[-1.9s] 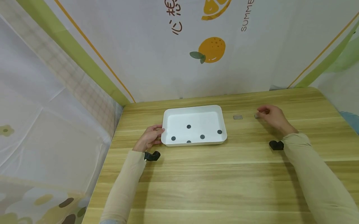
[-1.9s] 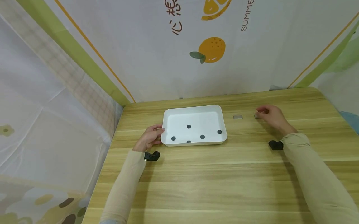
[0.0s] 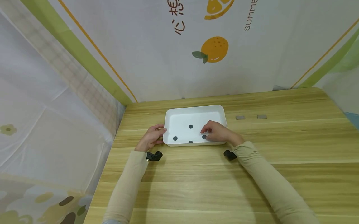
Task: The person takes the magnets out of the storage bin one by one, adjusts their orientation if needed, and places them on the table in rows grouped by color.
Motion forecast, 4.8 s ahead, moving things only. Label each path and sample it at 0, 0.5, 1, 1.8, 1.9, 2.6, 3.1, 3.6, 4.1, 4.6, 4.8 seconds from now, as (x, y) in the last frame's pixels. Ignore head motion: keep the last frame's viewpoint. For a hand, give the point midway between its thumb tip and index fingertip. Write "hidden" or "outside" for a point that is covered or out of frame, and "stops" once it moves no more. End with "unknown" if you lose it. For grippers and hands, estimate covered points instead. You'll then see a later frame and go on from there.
dark gray round magnet: (204, 137) (204, 137) (205, 137) (205, 136) (205, 136) (204, 131) (204, 130) (205, 129) (208, 128) (215, 123) (218, 122)
right hand: (203, 136) (203, 138) (203, 138) (204, 138) (204, 137) (200, 132) (200, 132) (201, 132) (204, 130) (211, 126) (214, 124)

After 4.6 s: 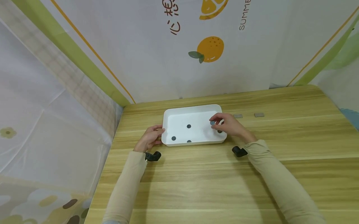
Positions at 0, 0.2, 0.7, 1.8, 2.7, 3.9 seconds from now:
dark gray round magnet: (213, 123) (216, 122) (224, 119) (235, 123) stops
right hand: (208, 125) (212, 124) (220, 121) (231, 125) stops

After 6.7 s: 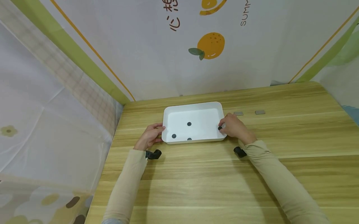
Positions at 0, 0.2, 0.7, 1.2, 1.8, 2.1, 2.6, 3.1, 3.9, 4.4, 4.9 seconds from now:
dark gray round magnet: (220, 128) (220, 128) (221, 129) (221, 129) (221, 123) (223, 115) (226, 112) (230, 113) (239, 114) (243, 116) (244, 117)
right hand: (218, 130) (218, 130) (219, 131) (219, 131) (218, 125) (221, 117) (223, 113) (226, 113) (235, 115) (239, 116) (241, 118)

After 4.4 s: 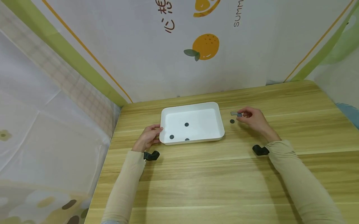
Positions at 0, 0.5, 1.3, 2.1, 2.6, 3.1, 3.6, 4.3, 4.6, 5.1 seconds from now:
right hand: (235, 115) (237, 117) (236, 120) (235, 121) (236, 120) (236, 120) (236, 120) (236, 119) (235, 116) (223, 113)

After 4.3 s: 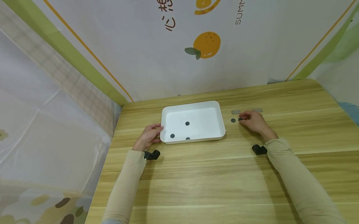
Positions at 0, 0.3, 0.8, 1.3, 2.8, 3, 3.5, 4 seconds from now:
right hand: (237, 118) (237, 116) (224, 112) (203, 122) (185, 138) stops

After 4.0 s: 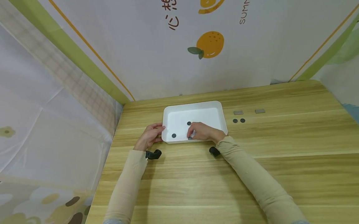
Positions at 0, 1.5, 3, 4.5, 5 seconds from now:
dark gray round magnet: (190, 138) (192, 131) (200, 125) (215, 118) (227, 117)
right hand: (188, 138) (189, 132) (197, 127) (212, 121) (224, 118)

